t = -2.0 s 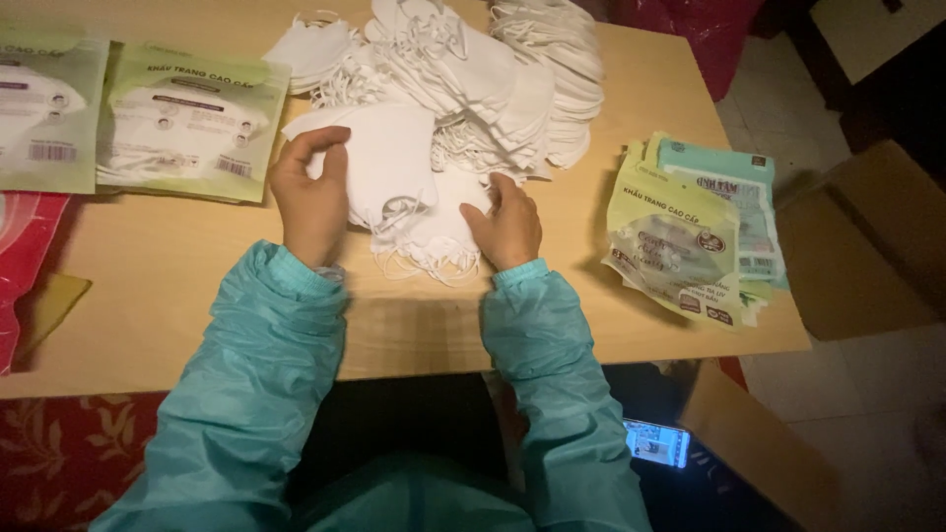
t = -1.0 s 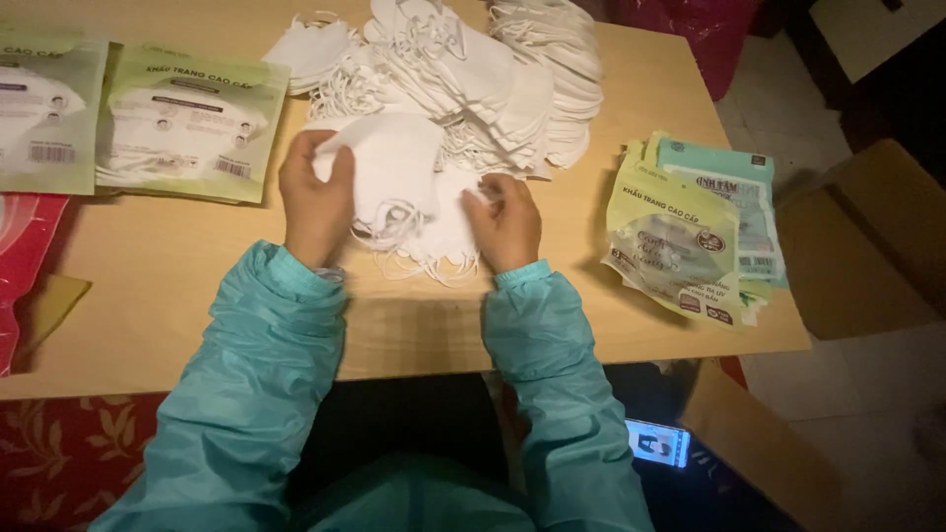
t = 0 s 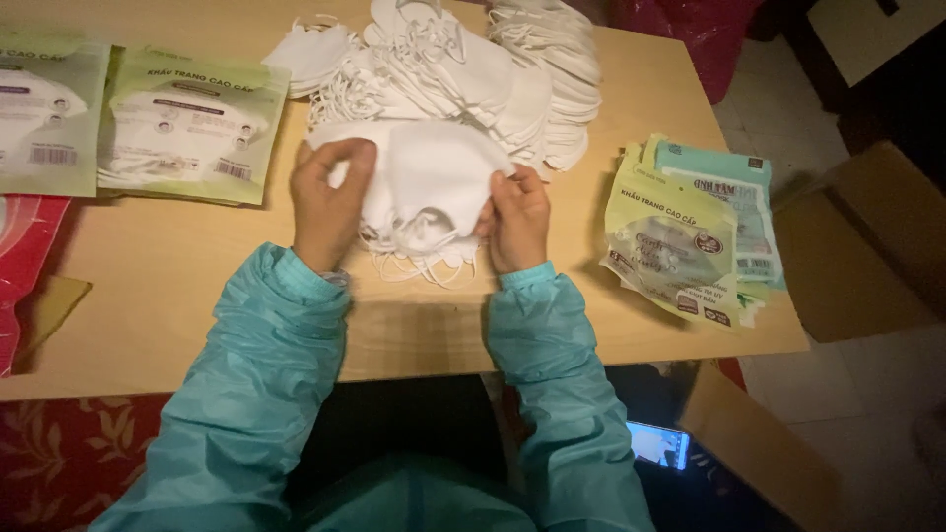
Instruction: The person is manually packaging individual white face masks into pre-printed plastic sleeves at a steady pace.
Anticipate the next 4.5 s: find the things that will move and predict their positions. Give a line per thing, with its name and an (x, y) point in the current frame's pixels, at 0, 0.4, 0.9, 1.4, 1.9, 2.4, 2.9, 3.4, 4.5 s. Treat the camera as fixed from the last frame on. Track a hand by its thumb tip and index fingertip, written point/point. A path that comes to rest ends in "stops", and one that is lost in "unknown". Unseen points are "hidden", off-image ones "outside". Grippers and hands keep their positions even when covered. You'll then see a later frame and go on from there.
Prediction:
stack of white face masks: (381, 180) (381, 174) (383, 175) (377, 178) (392, 187) (382, 183) (421, 205) (377, 175) (393, 177)
white face mask: (443, 170) (384, 166) hidden hidden hidden hidden hidden hidden hidden
white face mask: hidden (441, 227) (441, 227) (479, 166) (395, 178) hidden hidden hidden hidden
white face mask: hidden hidden hidden hidden (451, 229) (466, 196) (427, 198) hidden hidden
left hand: (374, 148)/(372, 148) (340, 153)/(328, 122) (347, 154)/(359, 138) (342, 154)/(350, 138) (355, 163)/(343, 127) (342, 161)/(354, 145) (397, 180)/(394, 169) (322, 148)/(321, 151) (356, 145)/(353, 145)
right hand: (500, 176)/(506, 172) (449, 220)/(468, 197) (458, 215)/(475, 196) (524, 171)/(528, 166) (455, 208)/(482, 189) (498, 184)/(508, 176) (472, 184)/(493, 161) (456, 223)/(468, 212) (445, 222)/(466, 191)

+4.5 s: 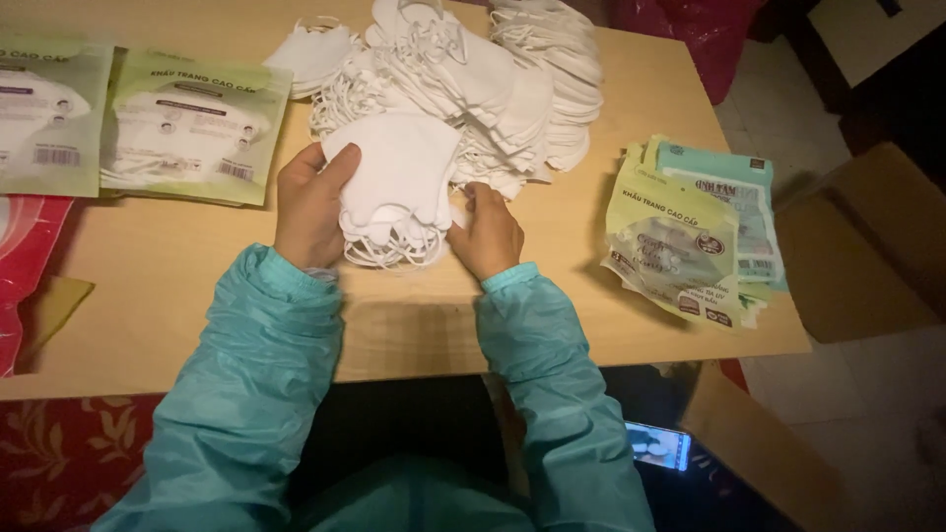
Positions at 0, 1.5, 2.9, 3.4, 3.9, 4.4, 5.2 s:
stack of white face masks: (395, 177) (417, 212) (403, 213) (411, 216) (414, 221) (414, 225) (421, 215)
white face mask: hidden hidden hidden hidden (502, 226) (507, 216) (431, 205)
left hand: (357, 146)/(355, 145) (388, 189)/(390, 158) (374, 186)/(384, 177) (382, 189)/(393, 182) (386, 199)/(388, 184) (395, 182)/(391, 175) (394, 180)/(395, 166)
right hand: (446, 223)/(467, 192) (477, 179)/(478, 166) (558, 249)/(535, 234) (527, 235)/(551, 212) (531, 236)/(544, 231) (553, 216)/(557, 222) (513, 228)/(540, 210)

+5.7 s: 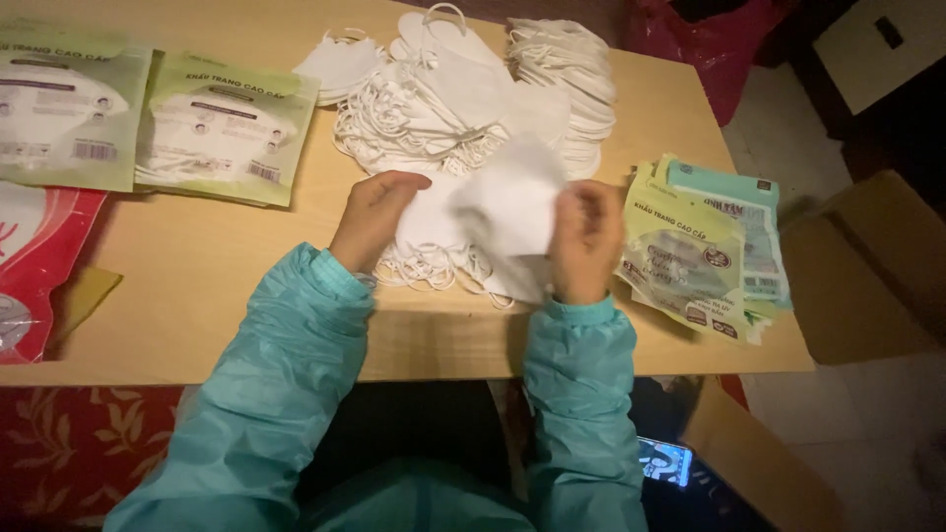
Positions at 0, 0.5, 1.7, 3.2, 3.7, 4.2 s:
stack of white face masks: (426, 225) (407, 192) (431, 214) (426, 216) (429, 210) (434, 220)
white face mask: (513, 197) (410, 178) hidden hidden hidden hidden
white face mask: hidden (473, 281) (465, 189) hidden hidden hidden
white face mask: hidden hidden hidden (504, 219) (435, 198) hidden
left hand: (414, 181)/(429, 176) (376, 150)/(382, 145) (410, 167)/(419, 160) (394, 157)/(415, 172) (399, 180)/(385, 139) (412, 193)/(420, 174)
right hand: (571, 193)/(572, 186) (510, 244)/(526, 223) (490, 209)/(490, 212) (541, 211)/(555, 198) (522, 241)/(547, 219) (522, 251)/(549, 234)

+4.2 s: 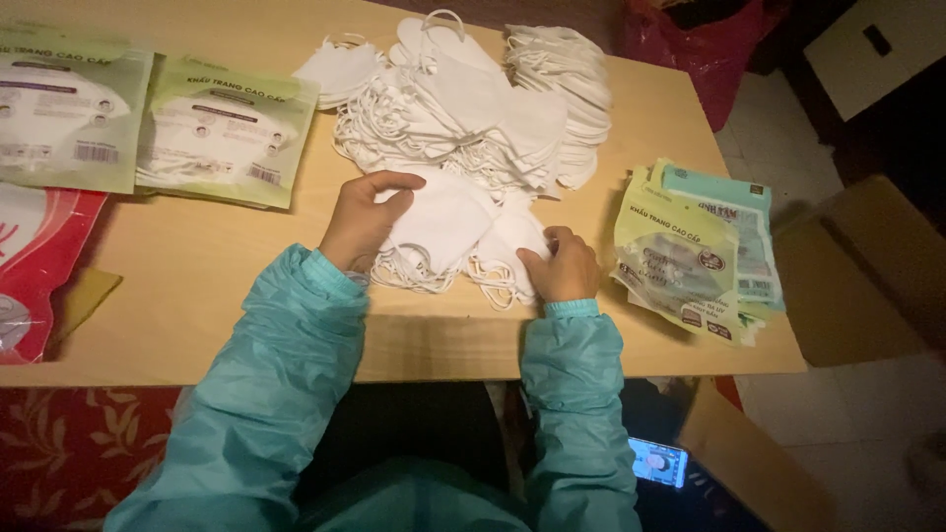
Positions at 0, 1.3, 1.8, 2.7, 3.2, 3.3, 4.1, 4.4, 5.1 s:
white face mask: hidden (512, 241) (521, 240) (446, 220) hidden hidden hidden hidden hidden
white face mask: hidden hidden hidden (515, 245) (514, 246) (519, 243) (527, 247) (491, 246) (446, 228)
left hand: (413, 195)/(421, 177) (400, 191)/(410, 161) (401, 194)/(418, 183) (414, 197)/(411, 147) (415, 201)/(432, 188) (415, 201)/(431, 190) (414, 205)/(431, 196) (424, 182)/(425, 185) (413, 203)/(423, 173)
right hand: (521, 254)/(547, 236) (516, 248)/(551, 222) (558, 224)/(560, 211) (527, 253)/(554, 230) (532, 252)/(544, 244) (548, 239)/(557, 232) (534, 260)/(564, 224) (507, 250)/(529, 204) (520, 255)/(559, 226)

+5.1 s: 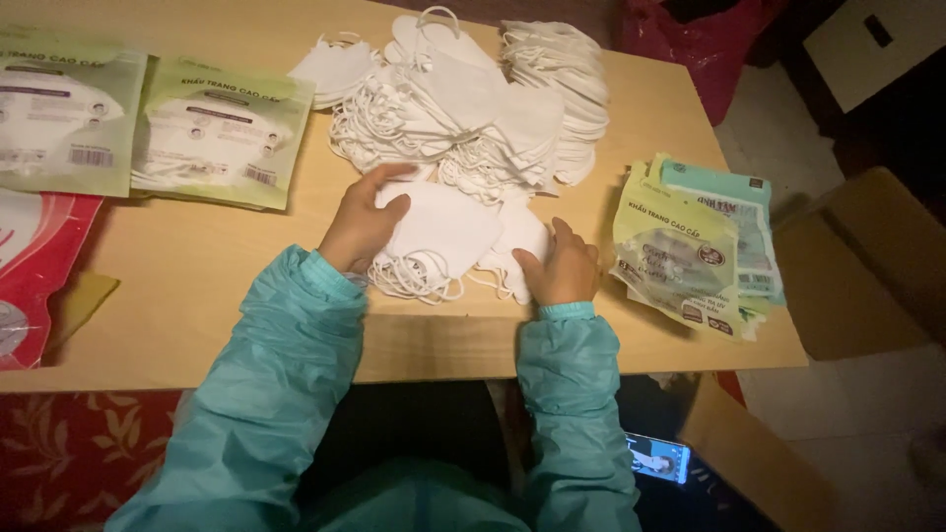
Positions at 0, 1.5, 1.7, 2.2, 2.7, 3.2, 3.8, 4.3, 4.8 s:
white face mask: hidden (512, 251) (512, 251) (512, 249) (524, 213) (434, 223) (442, 227) hidden hidden
white face mask: hidden hidden hidden hidden (514, 263) (514, 263) (514, 263) (537, 216) (436, 228)
left hand: (409, 201)/(419, 171) (416, 190)/(412, 191) (415, 189)/(410, 190) (414, 190)/(410, 191) (415, 192)/(410, 192) (392, 173)/(405, 193) (416, 196)/(410, 190) (389, 171)/(395, 162) (423, 196)/(421, 171)
right hand: (518, 252)/(556, 222) (523, 256)/(552, 235) (528, 255)/(553, 235) (531, 256)/(550, 241) (569, 220)/(573, 209) (471, 212)/(472, 197) (527, 252)/(557, 230) (582, 223)/(593, 214) (466, 207)/(493, 172)

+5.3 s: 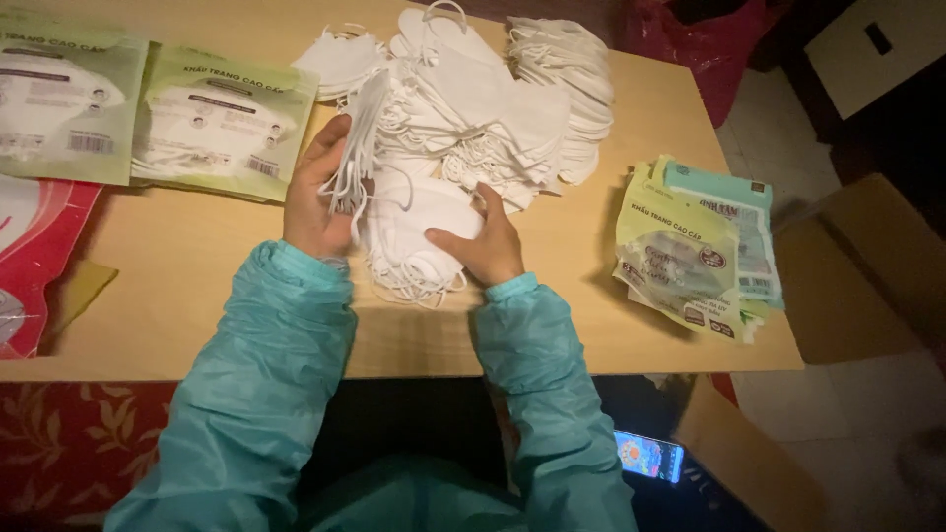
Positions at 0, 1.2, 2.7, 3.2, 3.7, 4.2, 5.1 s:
stack of white face masks: (359, 145) (425, 193) (427, 213) stops
thick bundle of white face masks: (421, 233) (514, 238) stops
white face mask: hidden (533, 205) (434, 208) hidden hidden hidden hidden
left hand: (346, 141)/(347, 126) (399, 180)/(409, 163) (424, 181)/(421, 178) (404, 184)/(420, 166) (404, 184)/(418, 166) (402, 186)/(417, 170) (396, 186)/(414, 173)
right hand: (424, 233)/(480, 186) (555, 223)/(562, 211) (453, 206)/(495, 165) (525, 238)/(563, 217) (531, 238)/(563, 218) (533, 236)/(565, 216) (557, 219)/(565, 204)

